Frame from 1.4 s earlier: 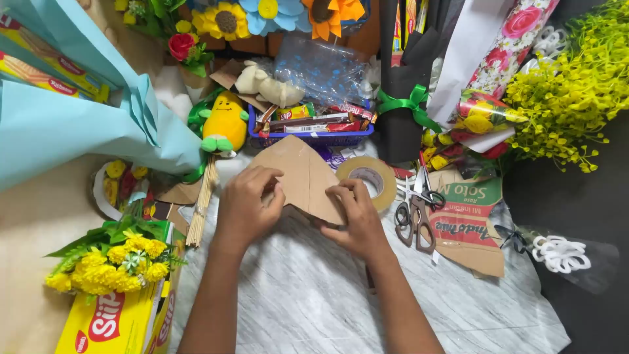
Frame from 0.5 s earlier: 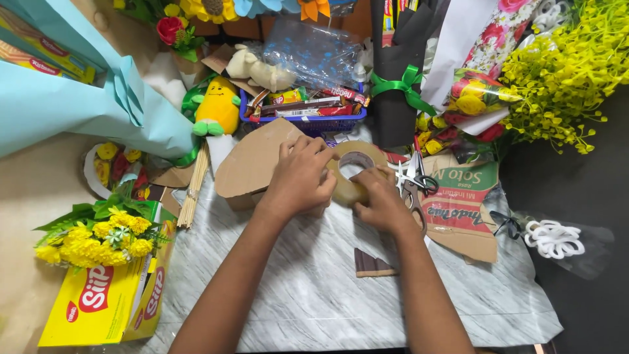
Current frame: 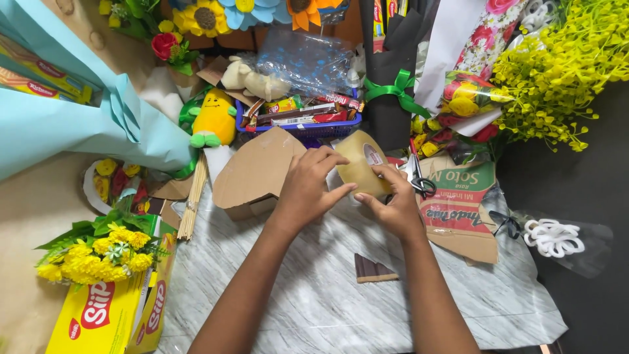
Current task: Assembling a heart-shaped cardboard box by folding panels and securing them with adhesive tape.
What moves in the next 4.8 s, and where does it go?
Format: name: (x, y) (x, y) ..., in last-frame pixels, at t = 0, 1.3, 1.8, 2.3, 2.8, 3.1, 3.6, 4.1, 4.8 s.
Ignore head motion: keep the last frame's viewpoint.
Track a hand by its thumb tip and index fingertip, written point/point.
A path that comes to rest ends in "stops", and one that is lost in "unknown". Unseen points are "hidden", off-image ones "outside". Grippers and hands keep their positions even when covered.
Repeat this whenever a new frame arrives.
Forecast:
roll of clear packing tape: (364, 166) (359, 177) (360, 176) (362, 174) (367, 175) (366, 174) (364, 162) (367, 153) (383, 154)
left hand: (352, 186)/(349, 163) (353, 163)/(344, 164) (343, 156)/(344, 154) (344, 152)/(345, 148) (349, 149)/(346, 149) (344, 148)/(344, 145) (338, 149)/(339, 146) (342, 156)/(342, 149) (358, 171)/(363, 169)
right hand: (357, 198)/(366, 173) (352, 195)/(356, 178) (355, 195)/(359, 178) (360, 195)/(362, 178) (369, 194)/(370, 179) (366, 198)/(367, 180) (357, 197)/(365, 173) (361, 191)/(370, 170) (388, 193)/(391, 170)

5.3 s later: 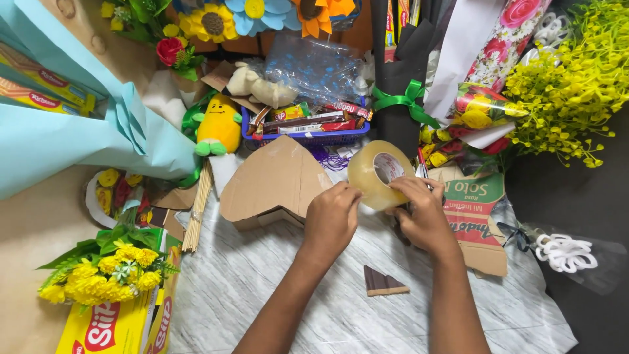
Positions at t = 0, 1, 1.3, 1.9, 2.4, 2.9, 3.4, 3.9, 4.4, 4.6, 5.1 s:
heart-shaped cardboard box: (277, 183) (281, 182) (278, 184) (259, 192) (258, 186) stops
roll of clear packing tape: (381, 175) (369, 174) (369, 174) (365, 176) (369, 173) (369, 174) (366, 177) (360, 176) (365, 181) (368, 183) (371, 199)
left hand: (356, 198)/(361, 196) (334, 188)/(276, 144) (322, 179)/(270, 143) (292, 186)/(246, 154) (358, 190)/(348, 153) (356, 177)/(356, 169) (346, 180)/(352, 163) (348, 169)/(343, 143) (347, 165)/(351, 161) (347, 165)/(352, 161) (352, 162)/(357, 159)
right hand: (391, 212)/(388, 188) (373, 206)/(367, 187) (374, 205)/(368, 188) (368, 209)/(366, 188) (370, 207)/(378, 179) (369, 207)/(378, 180) (364, 210)/(371, 184) (363, 207)/(370, 181) (363, 208)/(369, 181) (358, 216)/(370, 185) (368, 205)/(380, 187)

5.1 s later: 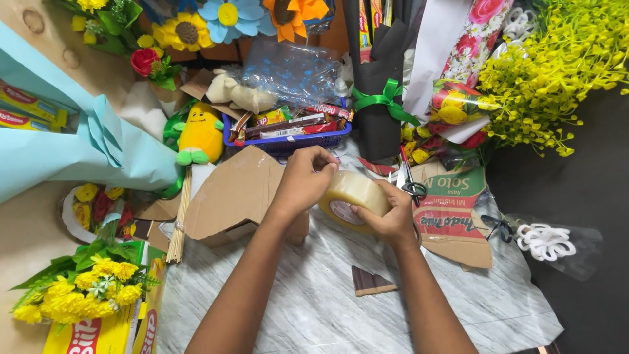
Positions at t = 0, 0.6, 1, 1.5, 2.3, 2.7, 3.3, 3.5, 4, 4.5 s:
roll of clear packing tape: (354, 201) (349, 192) (350, 192) (349, 192) (350, 193) (350, 192) (356, 190) (357, 190) (360, 188) (366, 187)
small black-handled scissors: (409, 189) (401, 191) (395, 189) (393, 189) (399, 184) (397, 190) (391, 189) (391, 189) (395, 188) (400, 191)
left hand: (332, 165)/(337, 162) (325, 160)/(330, 157) (327, 164)/(331, 160) (326, 167)/(330, 161) (327, 169)/(331, 162) (329, 169)/(333, 163) (333, 168)/(336, 164) (331, 169)/(333, 164) (326, 166)/(328, 165) (319, 165)/(325, 164)
right hand: (351, 207)/(363, 188) (394, 204)/(407, 183) (379, 214)/(402, 190) (375, 207)/(400, 188) (394, 181)/(413, 169) (366, 201)/(413, 157) (368, 198)/(411, 160) (369, 196)/(412, 162) (368, 194)/(410, 165) (376, 194)/(419, 163)

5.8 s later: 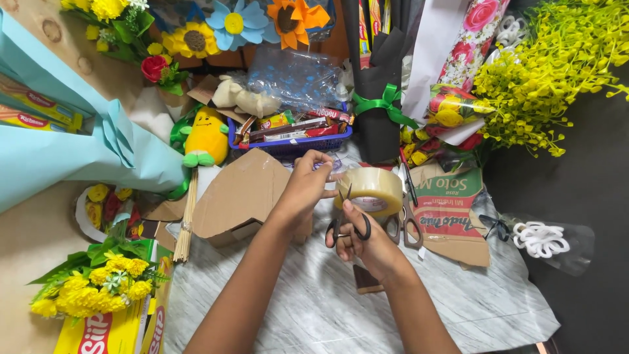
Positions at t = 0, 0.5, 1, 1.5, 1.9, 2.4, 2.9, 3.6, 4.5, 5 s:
roll of clear packing tape: (370, 192) (374, 193) (373, 192) (376, 191) (375, 193) (377, 192) (363, 191) (366, 190) (363, 191) (364, 178)
small black-handled scissors: (346, 214) (341, 203) (341, 204) (341, 203) (344, 204) (345, 198) (392, 186) (413, 197) (418, 197) (418, 197)
small strip of clear tape: hidden hidden hidden hidden hidden hidden hidden hidden (328, 172) (287, 170)
left hand: (328, 165)/(332, 162) (332, 166)/(336, 162) (328, 165)/(334, 162) (329, 165)/(336, 164) (327, 167)/(334, 164) (328, 166)/(335, 163) (323, 167)/(330, 163) (324, 164)/(332, 162) (321, 164)/(327, 162) (279, 161)/(283, 158)
right hand: (346, 196)/(336, 211) (340, 187)/(336, 208) (339, 187)/(335, 207) (341, 182)/(334, 208) (337, 189)/(325, 207) (336, 178)/(334, 205) (368, 182)/(378, 189) (424, 214)/(424, 199) (368, 210)/(366, 177) (349, 210)/(357, 169)

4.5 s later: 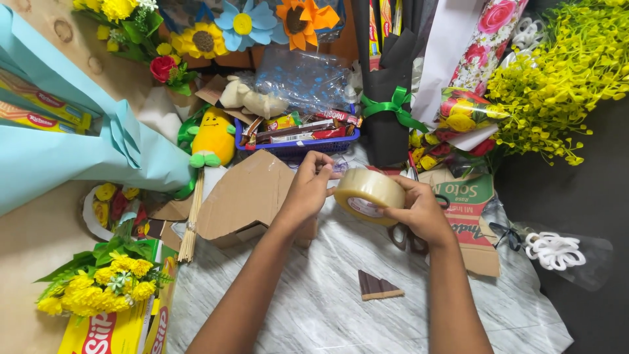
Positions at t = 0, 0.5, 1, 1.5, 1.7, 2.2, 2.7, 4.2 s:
roll of clear packing tape: (370, 196) (371, 182) (371, 186) (368, 195) (366, 196) stops
small strip of clear tape: (334, 175) (293, 173) (284, 169) (274, 177) (273, 181) (283, 192) (290, 191) (301, 198)
left hand: (327, 166)/(333, 165) (284, 163)/(289, 160) (277, 168)/(282, 165) (268, 174)/(272, 167) (262, 177)/(271, 173) (268, 181)/(277, 179) (275, 186)/(284, 181) (290, 191)/(297, 187)
right hand: (374, 214)/(373, 181) (354, 214)/(364, 172) (345, 214)/(349, 183) (339, 218)/(345, 193) (336, 217)/(343, 194) (284, 208)/(285, 173) (296, 192)/(298, 184) (306, 199)/(305, 191)

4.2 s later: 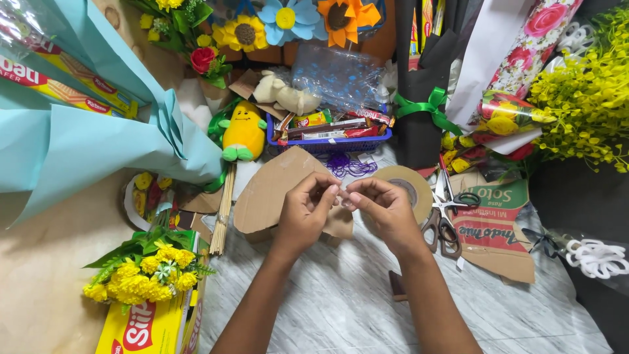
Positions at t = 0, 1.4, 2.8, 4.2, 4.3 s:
heart-shaped cardboard box: (291, 194) (312, 201) (319, 202) stops
small strip of clear tape: (343, 195) (376, 189) (362, 191) (355, 190) (356, 190)
left hand: (334, 187)/(340, 184) (293, 207)/(283, 188) (355, 197)/(363, 183) (345, 193)/(355, 185) (344, 192)/(355, 189)
right hand: (348, 196)/(345, 188) (383, 179)/(372, 179) (359, 200)/(368, 190) (352, 203)/(361, 196) (353, 202)/(363, 199)

